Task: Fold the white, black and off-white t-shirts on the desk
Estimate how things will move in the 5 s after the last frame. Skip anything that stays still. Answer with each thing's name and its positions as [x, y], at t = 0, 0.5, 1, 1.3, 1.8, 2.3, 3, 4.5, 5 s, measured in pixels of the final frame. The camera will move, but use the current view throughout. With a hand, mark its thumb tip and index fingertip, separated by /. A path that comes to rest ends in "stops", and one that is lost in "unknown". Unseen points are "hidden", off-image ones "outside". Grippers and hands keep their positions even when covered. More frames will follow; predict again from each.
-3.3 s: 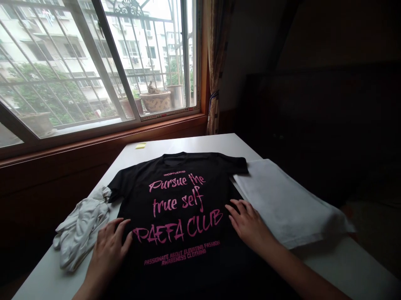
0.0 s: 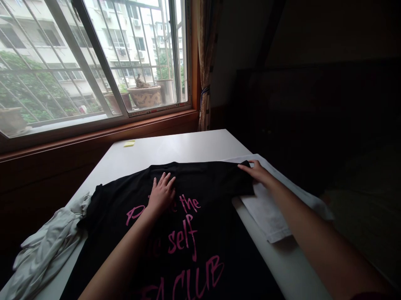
black t-shirt with pink lettering: [175, 248] [176, 247] [175, 244] [175, 242] stops
left hand: [174, 188]/[175, 178] [191, 184]/[190, 175] [191, 177]/[189, 168] [192, 172]/[190, 165] unknown
right hand: [238, 167]/[247, 161] [240, 166]/[246, 170] [244, 167]/[247, 161] [245, 163]/[248, 153] [241, 161]/[247, 153] [243, 174]/[248, 159] [221, 181]/[222, 171] [189, 171]/[191, 163] unknown

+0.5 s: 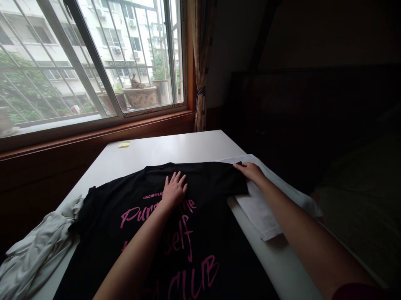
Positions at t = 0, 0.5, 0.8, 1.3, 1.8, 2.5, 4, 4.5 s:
left hand: [187, 185]/[186, 176] [187, 177]/[185, 169] [188, 173]/[186, 166] unknown
right hand: [235, 166]/[241, 170] [239, 167]/[242, 161] [239, 164]/[242, 153] [236, 161]/[242, 153] [238, 174]/[243, 160] [217, 182]/[217, 172] [185, 172]/[187, 164] unknown

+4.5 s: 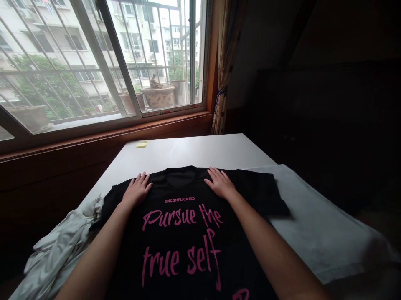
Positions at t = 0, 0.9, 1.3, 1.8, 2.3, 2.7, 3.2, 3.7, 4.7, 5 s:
left hand: [151, 184]/[149, 175] [159, 185]/[155, 176] [159, 185]/[154, 176] [152, 186]/[146, 178] [169, 189]/[164, 179] [167, 186]/[162, 177] [166, 186]/[160, 177] [160, 183]/[154, 176] [164, 191]/[159, 181] [157, 199]/[154, 187]

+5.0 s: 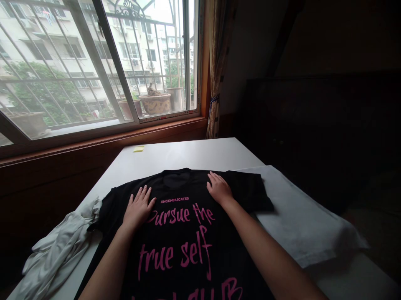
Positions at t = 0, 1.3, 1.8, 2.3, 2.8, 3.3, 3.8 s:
right hand: [209, 183]/[209, 175] [253, 180]/[254, 178] [225, 190]/[221, 186] [234, 217]/[228, 216] [241, 230]/[230, 222] [227, 206]/[223, 196] [206, 193]/[210, 182]

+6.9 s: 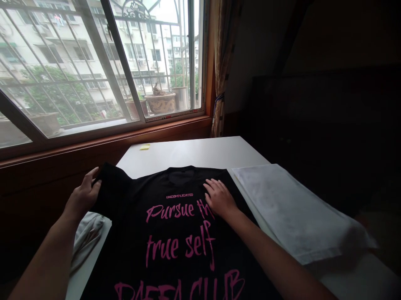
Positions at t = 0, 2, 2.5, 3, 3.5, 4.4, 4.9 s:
black t-shirt with pink lettering: [182, 248] [170, 241] [179, 245] stops
left hand: [99, 181]/[93, 171] [129, 200]/[134, 180] [122, 222]/[128, 206] [118, 224]/[126, 211] [119, 223]/[127, 210] [115, 228]/[130, 214] [131, 230]/[139, 215]

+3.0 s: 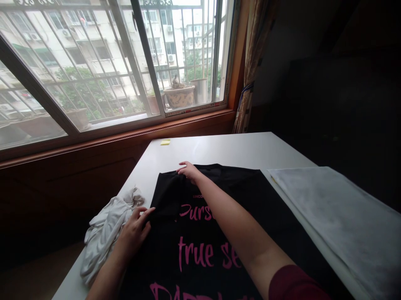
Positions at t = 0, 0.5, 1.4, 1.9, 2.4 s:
left hand: [148, 221]/[155, 208] [149, 220]/[155, 207] [145, 224]/[158, 212] [161, 229]/[167, 214] [161, 226]/[166, 212]
right hand: [179, 175]/[179, 166] [180, 184]/[180, 170] [184, 198]/[183, 185] [163, 193]/[163, 183] [164, 186]/[164, 177]

